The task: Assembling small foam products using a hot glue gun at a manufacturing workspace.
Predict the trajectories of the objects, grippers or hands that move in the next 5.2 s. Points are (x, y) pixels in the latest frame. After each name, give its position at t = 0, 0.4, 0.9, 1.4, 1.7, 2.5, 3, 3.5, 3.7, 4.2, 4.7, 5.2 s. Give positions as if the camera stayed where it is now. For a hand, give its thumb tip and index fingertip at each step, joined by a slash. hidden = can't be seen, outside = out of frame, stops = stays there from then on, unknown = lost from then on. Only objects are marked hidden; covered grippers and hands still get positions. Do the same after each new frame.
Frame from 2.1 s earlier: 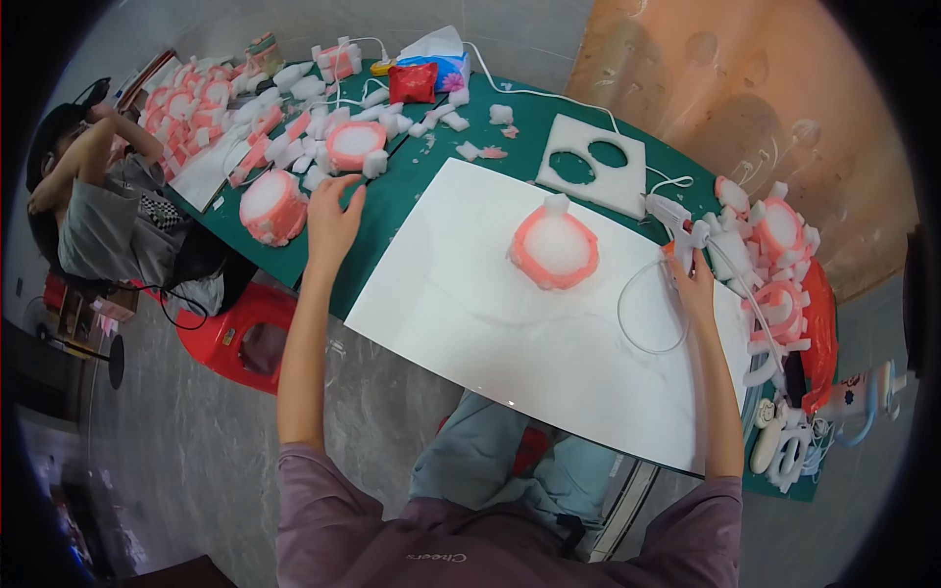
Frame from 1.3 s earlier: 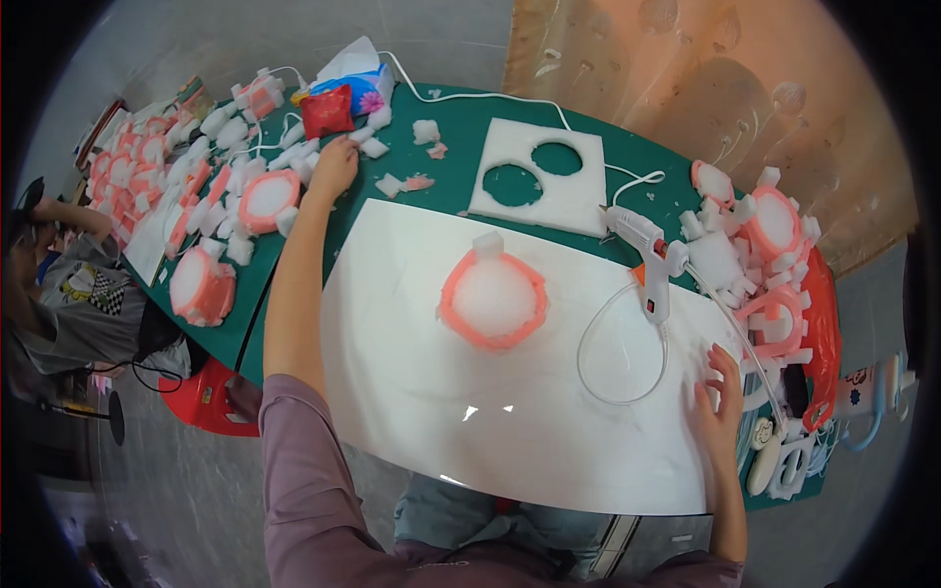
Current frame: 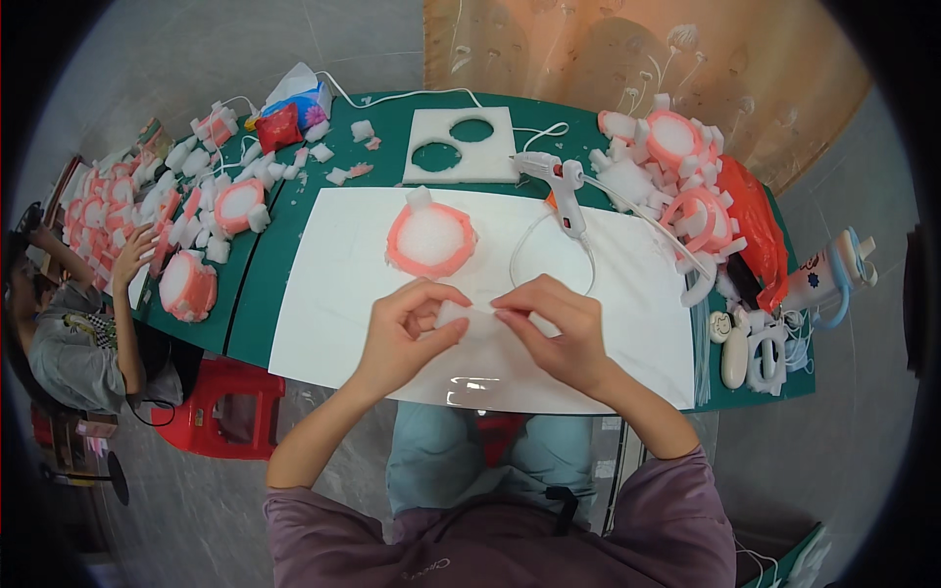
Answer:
small white foam block: (453, 313) (300, 282) (437, 299) (444, 315) (469, 307) (448, 281) (446, 276) stops
left hand: (462, 329)/(465, 305) (304, 280)/(292, 267) (435, 316)/(438, 291) (453, 339)/(433, 297) (441, 265)/(423, 222) (444, 262)/(414, 213) (443, 263)/(415, 221) (440, 264)/(412, 220) stops
right hand: (504, 322)/(501, 310) (672, 433)/(673, 433) (613, 483)/(611, 474) (471, 346)/(452, 306) (478, 319)/(472, 301) (458, 291)/(450, 272) (453, 280)/(441, 264) (448, 286)/(436, 259) (450, 286)/(441, 255) (447, 280)/(437, 256) (443, 285)/(420, 261) (446, 283)/(442, 254)

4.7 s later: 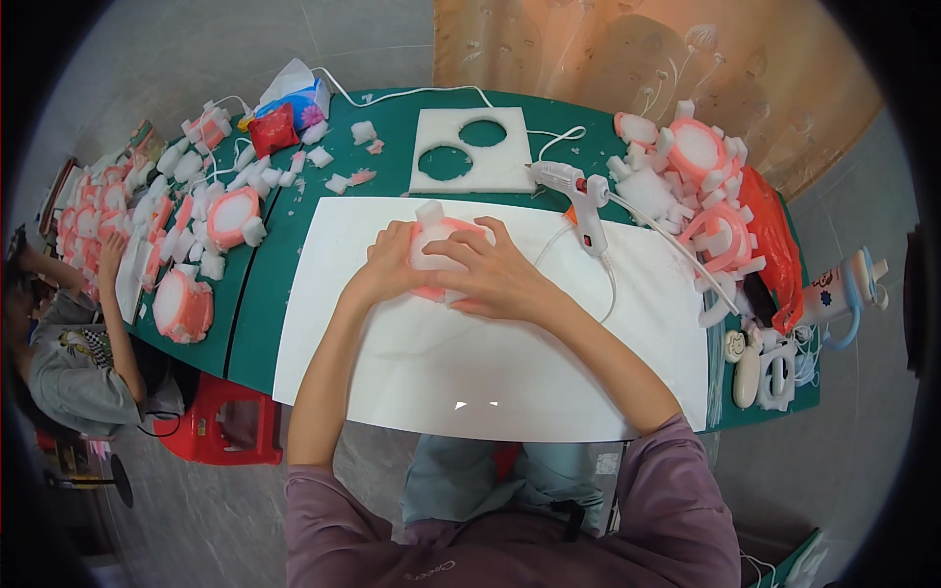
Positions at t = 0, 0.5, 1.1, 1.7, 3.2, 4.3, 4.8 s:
left hand: (446, 283)/(417, 234) (446, 282)/(419, 236) (441, 279)/(419, 212) (438, 276)/(423, 213) (409, 230)/(424, 217) stops
right hand: (457, 305)/(433, 282) (460, 303)/(456, 274) (458, 309)/(449, 272) stops

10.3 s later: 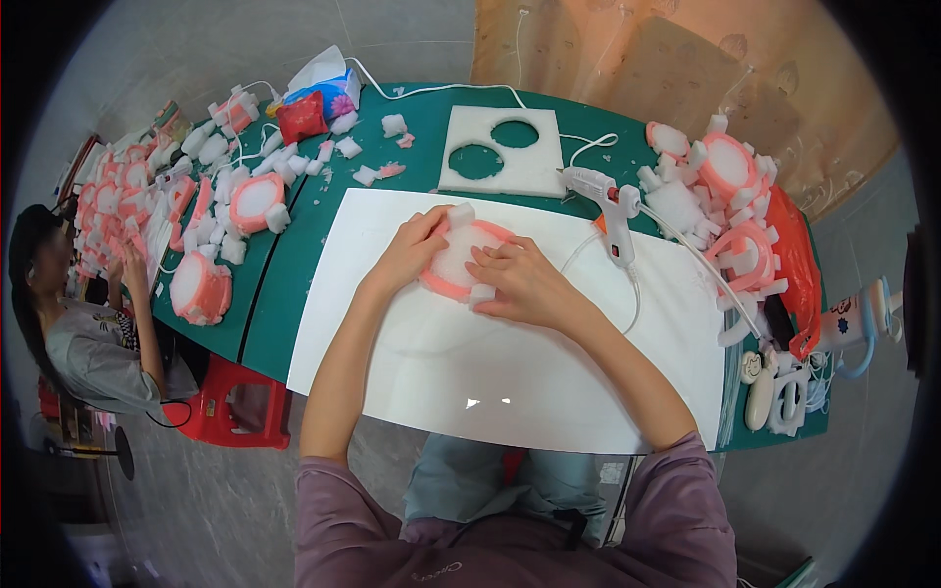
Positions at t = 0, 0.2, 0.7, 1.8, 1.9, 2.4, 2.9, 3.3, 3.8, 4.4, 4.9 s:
left hand: (442, 243)/(453, 211) (442, 244)/(452, 211) (444, 251)/(453, 212) (445, 247)/(457, 212) (445, 247)/(456, 213) (446, 248)/(454, 218) (447, 250)/(453, 221) (445, 245)/(456, 206) (449, 242)/(467, 202) (453, 235)/(454, 187) (447, 232)/(455, 187)

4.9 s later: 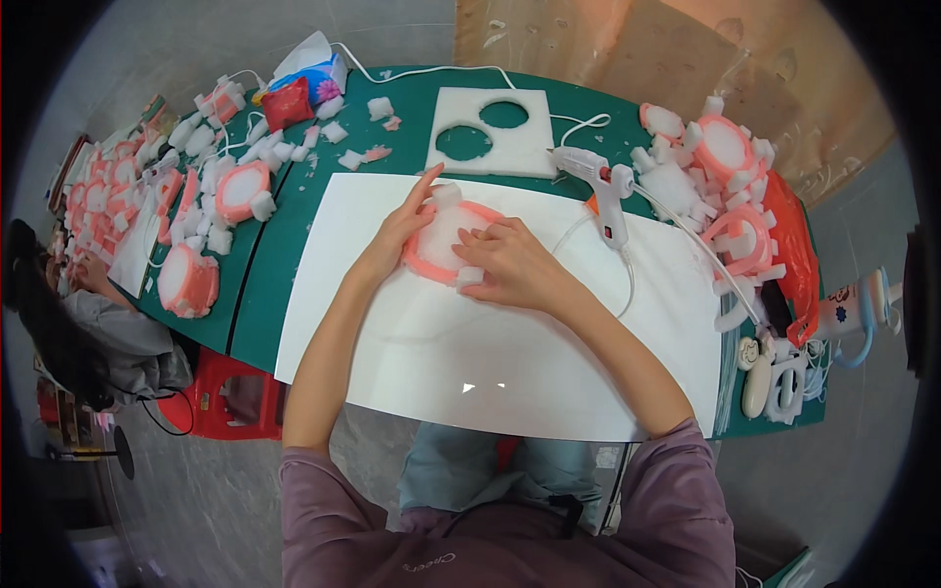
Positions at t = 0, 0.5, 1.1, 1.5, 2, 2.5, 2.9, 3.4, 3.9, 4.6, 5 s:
pink foam ring with white center: (450, 240) (449, 240) (450, 240) (452, 240) (451, 238) (452, 239) (452, 240) (454, 241) (460, 236) (451, 195) (452, 191)
small white foam block: (469, 276) (467, 276) (467, 274) (469, 276) (470, 276) (471, 271) (471, 272) (472, 279) (473, 276) (485, 239) (502, 215)
left hand: (434, 214)/(443, 169) (429, 203)/(442, 165) (429, 201)/(447, 170) (430, 200)/(447, 174) (424, 194)/(442, 169) (427, 195)/(451, 174) (428, 196)/(452, 174) (449, 218)/(449, 182) (439, 235)/(416, 208) (425, 216)/(418, 185) (432, 216)/(418, 184)
right hand: (471, 292)/(458, 253) (467, 291)/(458, 254) (466, 288)/(457, 255) (468, 289)/(456, 255) (470, 290)/(456, 255) (469, 287)/(457, 253) (470, 288)/(458, 253) (474, 297)/(460, 254) (607, 259)/(622, 261) (606, 219)/(607, 208) (585, 240)/(582, 216)

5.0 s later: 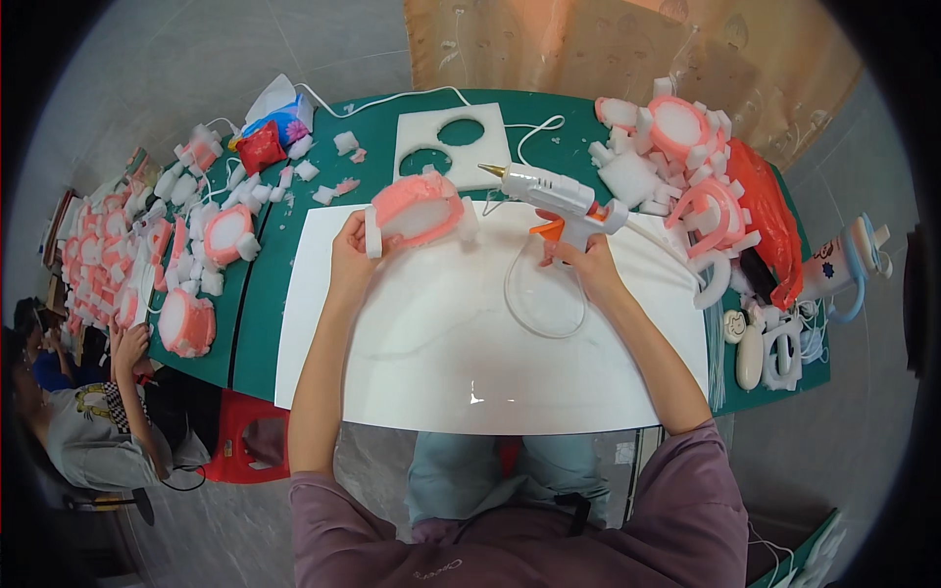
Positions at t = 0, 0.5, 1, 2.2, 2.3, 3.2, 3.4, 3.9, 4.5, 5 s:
pink foam ring with white center: (418, 212) (427, 217) (430, 219) (429, 218) (428, 218) (422, 213) (424, 211) (387, 193) (400, 207) (433, 255)
white hot glue gun: (560, 198) (546, 221) (544, 219) (541, 215) (539, 218) (533, 222) (534, 220) (532, 214) (560, 188) (558, 189)
small white foam block: (468, 228) (477, 226) (480, 233) (477, 234) (476, 234) (467, 226) (467, 224) (441, 192) (450, 221) (468, 290)
left hand: (401, 238)/(385, 209) (412, 244)/(395, 217) (415, 246)/(398, 220) (406, 245)/(397, 218) (405, 244)/(396, 218) (406, 240)/(388, 219) (406, 238)/(387, 217) (378, 220)/(361, 209) (363, 214)/(371, 216) (406, 240)/(411, 241)
right hand: (548, 240)/(544, 217) (536, 259)/(526, 240) (534, 255)/(533, 249) (532, 253)/(535, 246) (531, 254)/(535, 248) (529, 256)/(523, 242) (529, 257)/(523, 242) (536, 253)/(532, 233) (559, 220)/(565, 208) (562, 229)/(571, 206)

